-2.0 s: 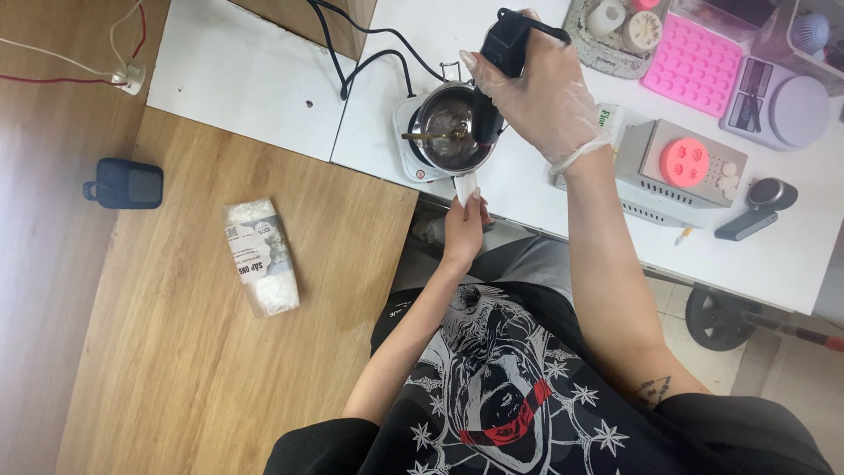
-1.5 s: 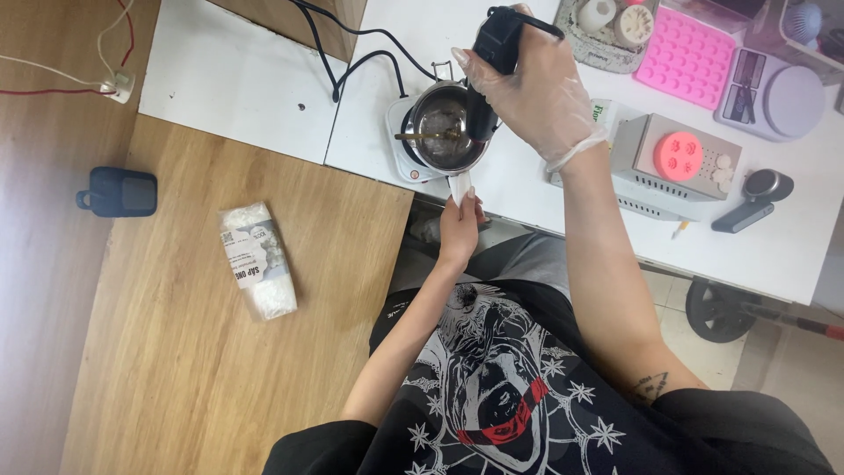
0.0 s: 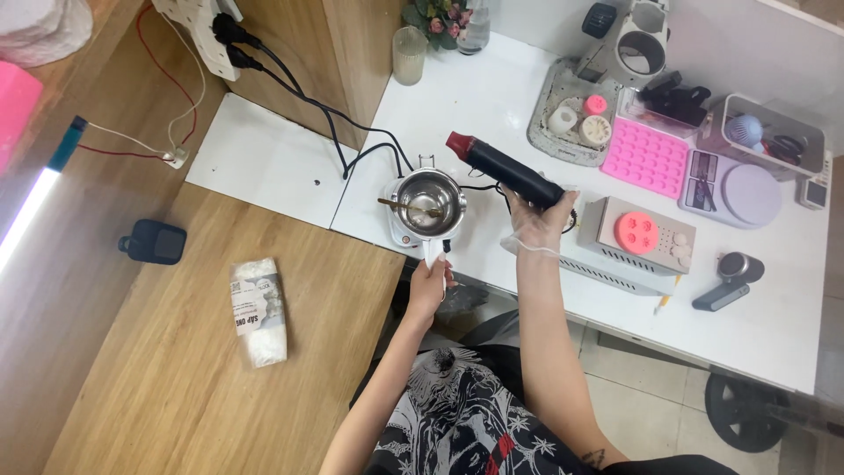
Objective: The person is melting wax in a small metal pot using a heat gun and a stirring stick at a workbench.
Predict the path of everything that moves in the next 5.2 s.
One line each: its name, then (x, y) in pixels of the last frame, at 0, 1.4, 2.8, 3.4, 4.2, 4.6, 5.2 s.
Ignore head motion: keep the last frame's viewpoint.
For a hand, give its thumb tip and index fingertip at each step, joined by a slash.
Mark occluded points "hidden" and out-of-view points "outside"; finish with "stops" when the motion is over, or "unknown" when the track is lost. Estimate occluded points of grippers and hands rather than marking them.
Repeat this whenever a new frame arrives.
black heat gun with red nozzle: (508, 170) (486, 162) stops
gold stirring spoon: (406, 206) (406, 206) (449, 199) (448, 199) (445, 208) (444, 210) (442, 218)
left hand: (441, 256)/(449, 266) (422, 292)/(425, 295) (431, 274)/(432, 272) stops
right hand: (582, 195)/(546, 175) (441, 178)/(443, 168) (475, 178)/(463, 189) (477, 178)/(464, 190) (473, 185)/(461, 196) (469, 187)/(458, 196) (467, 195)/(456, 204)

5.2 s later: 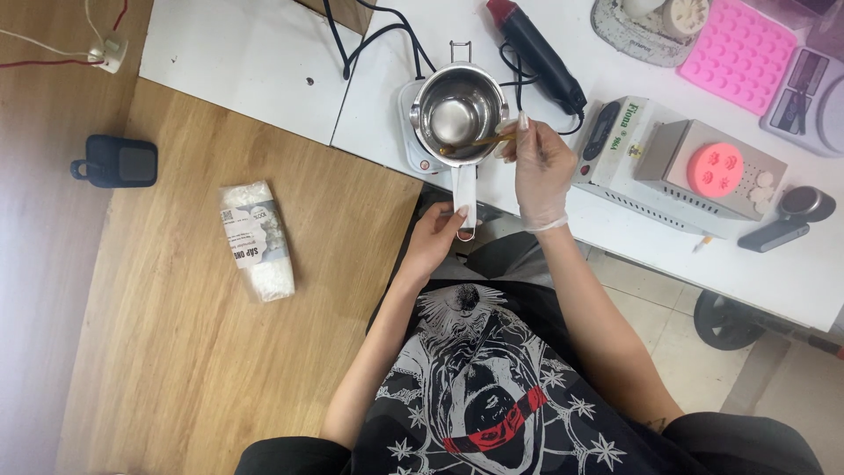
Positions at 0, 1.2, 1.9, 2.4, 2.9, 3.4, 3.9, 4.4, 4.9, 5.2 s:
gold stirring spoon: (481, 142) (495, 138) (509, 134) (500, 135) (494, 141) stops
right hand: (522, 120)/(505, 129) (559, 116)/(529, 132) (568, 113)/(541, 127) (543, 115)/(522, 128) (540, 123)/(519, 136) (550, 122)/(525, 139) stops

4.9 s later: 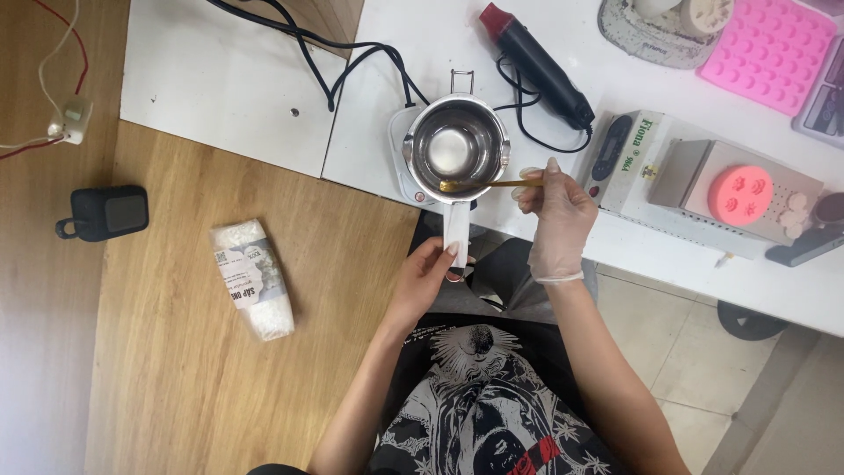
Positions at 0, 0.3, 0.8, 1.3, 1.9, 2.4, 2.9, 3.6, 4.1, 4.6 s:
gold stirring spoon: (492, 183) (488, 186) (490, 185) (486, 184) (499, 184) (510, 191) (513, 191) (514, 182) (509, 184) (506, 174)
left hand: (453, 248)/(462, 244) (454, 247)/(464, 244) (450, 247)/(459, 241) (447, 243)/(450, 235) (420, 221)/(428, 215) (421, 194)/(424, 190) (424, 194)/(425, 191) (425, 198)/(426, 196) (431, 197)/(431, 195) (430, 201)/(432, 200)
right hand: (554, 161)/(526, 178) (550, 166)/(525, 181) (548, 168)/(525, 178) (550, 161)/(523, 177) (572, 164)/(541, 176) (583, 171)/(553, 183) (584, 171)/(555, 183) (586, 163)/(554, 176) (578, 164)/(547, 178) (569, 159)/(538, 169)

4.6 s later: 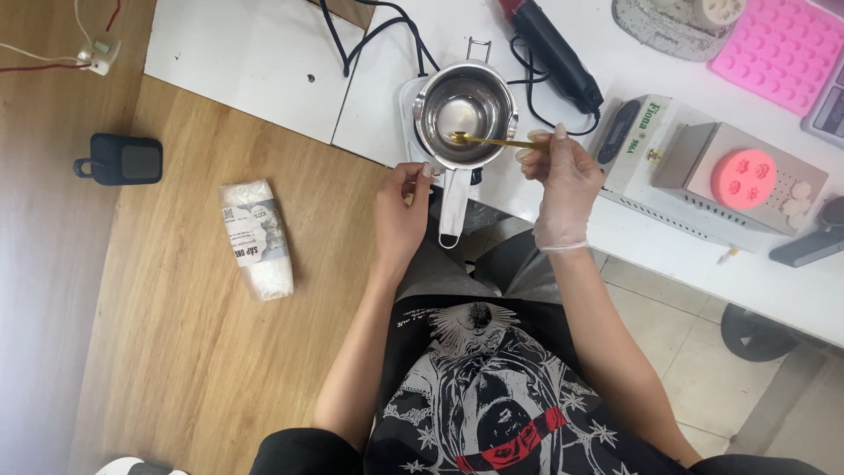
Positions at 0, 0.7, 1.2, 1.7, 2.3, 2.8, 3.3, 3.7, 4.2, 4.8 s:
left hand: (427, 170)/(429, 171) (441, 227)/(441, 225) (470, 270)/(471, 265) (424, 170)/(420, 160) (438, 160)/(431, 156) (435, 159)/(431, 153) (436, 159)/(432, 153) (453, 179)/(451, 169) (551, 254)/(553, 236) (501, 279)/(504, 264)
right hand: (562, 129)/(532, 141) (570, 150)/(546, 151) (562, 201)/(552, 199) (541, 205)/(532, 203) (538, 204)/(529, 203) (543, 204)/(532, 204) (550, 201)/(538, 203) (562, 211)/(550, 212) (579, 226)/(567, 226) (569, 244)/(560, 242)

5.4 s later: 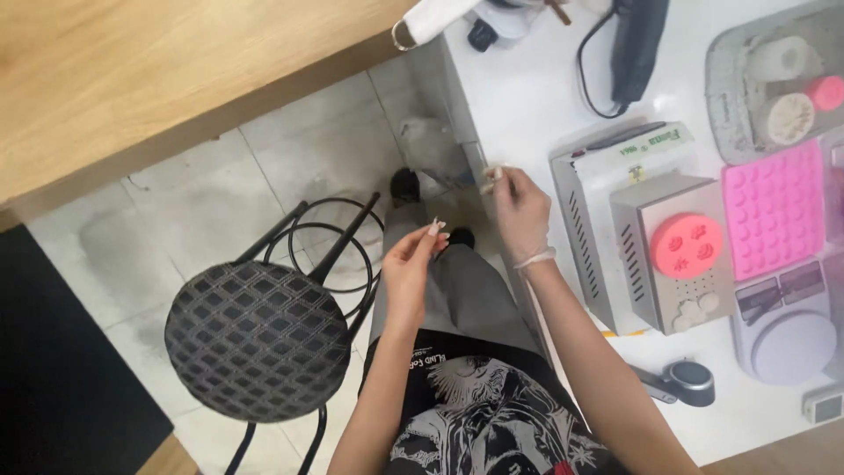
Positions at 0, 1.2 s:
left hand: (430, 231)/(437, 226) (445, 156)/(432, 136)
right hand: (499, 173)/(491, 173) (518, 194)/(515, 193)

